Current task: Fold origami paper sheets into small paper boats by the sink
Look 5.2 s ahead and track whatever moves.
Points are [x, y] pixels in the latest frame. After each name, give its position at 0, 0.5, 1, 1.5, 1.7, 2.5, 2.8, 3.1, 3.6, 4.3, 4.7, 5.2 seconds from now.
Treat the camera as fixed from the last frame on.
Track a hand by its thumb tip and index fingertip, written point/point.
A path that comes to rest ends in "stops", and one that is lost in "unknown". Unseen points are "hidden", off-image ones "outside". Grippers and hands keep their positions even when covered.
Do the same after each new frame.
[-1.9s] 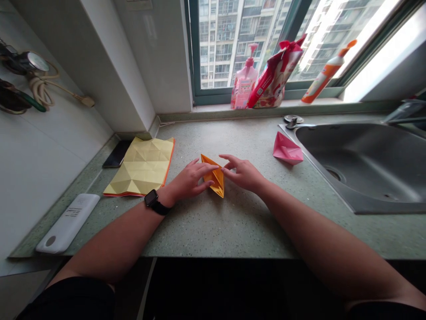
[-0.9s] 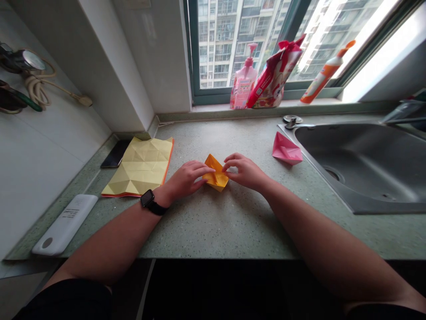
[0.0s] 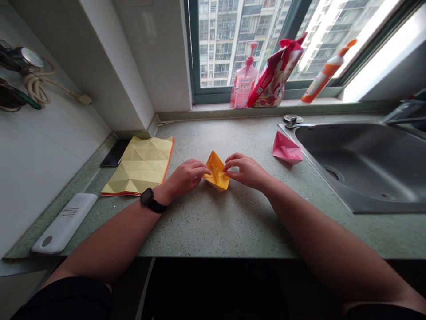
orange paper boat: [216, 172] [215, 174] [214, 173] [215, 172] [214, 172] [219, 175] [220, 169] [223, 163] [261, 147] [319, 123] [314, 124] [312, 127]
left hand: [202, 175]/[211, 177] [197, 179]/[206, 183] [205, 177]/[213, 174] [204, 175]/[211, 177] [200, 175]/[209, 179] [210, 179]/[214, 181] [210, 176]/[215, 174] [206, 173]/[212, 168] [212, 174]/[220, 173] [284, 167]/[291, 160] [286, 166]/[290, 163] [285, 165]/[291, 164]
right hand: [225, 174]/[221, 174] [227, 177]/[225, 177] [224, 174]/[221, 174] [215, 172]/[217, 174] [216, 171]/[217, 175] [213, 176]/[216, 176] [216, 171]/[219, 164] [221, 166]/[224, 156] unknown

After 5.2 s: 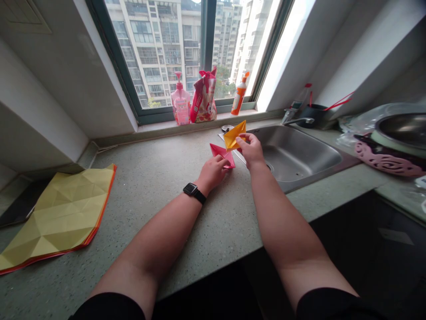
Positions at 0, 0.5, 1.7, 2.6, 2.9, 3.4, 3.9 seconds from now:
orange paper boat: [235, 136] [232, 136] [228, 148] [228, 149] [226, 149] stops
pink paper boat: [223, 156] [222, 157] [221, 157] [223, 160] [223, 162] stops
right hand: [235, 138]/[239, 137] [234, 138]/[237, 137] [230, 150]/[231, 146] [230, 149]/[231, 148] [228, 148]/[230, 147] [227, 147]/[229, 147] [227, 151]/[227, 150]

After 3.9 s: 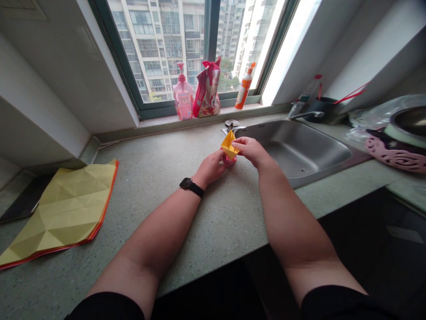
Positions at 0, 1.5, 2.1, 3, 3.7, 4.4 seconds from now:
left hand: [230, 162]/[229, 160] [225, 167]/[225, 163] [222, 167]/[223, 163] [223, 167]/[225, 156] stops
right hand: [231, 146]/[232, 146] [227, 154]/[228, 153] [227, 155]/[227, 154] [239, 149]/[238, 148] [240, 144]/[237, 145] [244, 134]/[239, 134]

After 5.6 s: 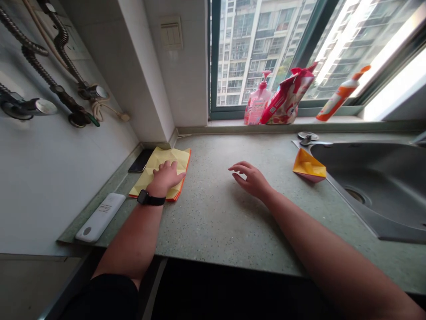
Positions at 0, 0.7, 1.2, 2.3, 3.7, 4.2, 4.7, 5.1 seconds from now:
creased yellow paper sheet: [162, 172] [165, 170] [226, 179] [232, 184] [232, 187] [231, 182] stops
left hand: [184, 172]/[177, 165] [180, 162]/[181, 162] [229, 191]/[234, 179] [237, 215]/[245, 201] [224, 201]/[227, 183] [224, 213]/[227, 201] [222, 213]/[225, 200] [221, 202]/[224, 198]
right hand: [233, 174]/[227, 172] [232, 173]/[227, 172] [242, 165]/[244, 155] [237, 172]/[238, 163] [235, 178]/[235, 168] [237, 190]/[234, 172] [249, 213]/[235, 180] [245, 208]/[234, 178]

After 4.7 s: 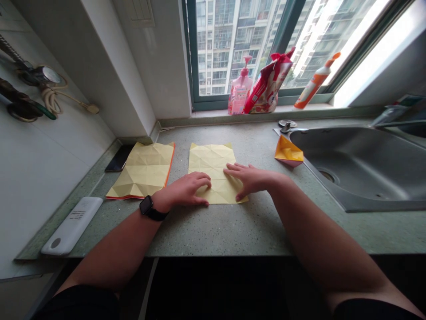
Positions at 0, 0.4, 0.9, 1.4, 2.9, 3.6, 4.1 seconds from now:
creased yellow paper sheet: [215, 172] [215, 171] [210, 164] [216, 165] [213, 171] [217, 173] [213, 173]
left hand: [209, 206]/[211, 192] [208, 194]/[210, 190] [199, 170]/[200, 172] [192, 167]/[199, 156] [185, 157]/[190, 146] [208, 185]/[209, 175] [209, 187]/[213, 179]
right hand: [236, 202]/[221, 171] [231, 198]/[220, 169] [225, 180]/[211, 164] [231, 163]/[225, 154] [233, 155]/[229, 160] [222, 164]/[219, 154] [217, 188]/[212, 170]

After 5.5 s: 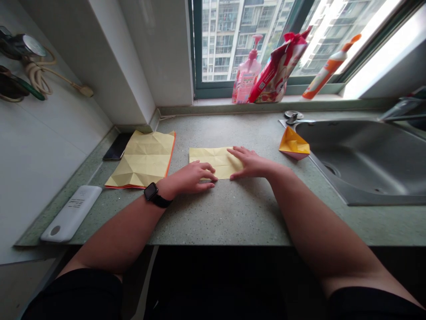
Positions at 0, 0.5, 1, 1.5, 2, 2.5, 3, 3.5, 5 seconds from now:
creased yellow paper sheet: [215, 164] [217, 161] [215, 161] [214, 162] [215, 162] [214, 161] [212, 160] [212, 142] [212, 156]
left hand: [213, 186]/[217, 185] [214, 187]/[218, 184] [214, 189]/[221, 184] [201, 186]/[201, 187] [200, 171]/[195, 170] [201, 172]/[203, 171] [206, 171]/[208, 174] [188, 141]/[189, 143] [197, 157]/[196, 159]
right hand: [230, 178]/[225, 152] [239, 160]/[241, 135] [223, 176]/[217, 166] [223, 177]/[217, 166] [222, 177]/[217, 166] [220, 172]/[217, 166] [224, 163]/[216, 163] [231, 151]/[225, 135] [232, 168]/[222, 163]

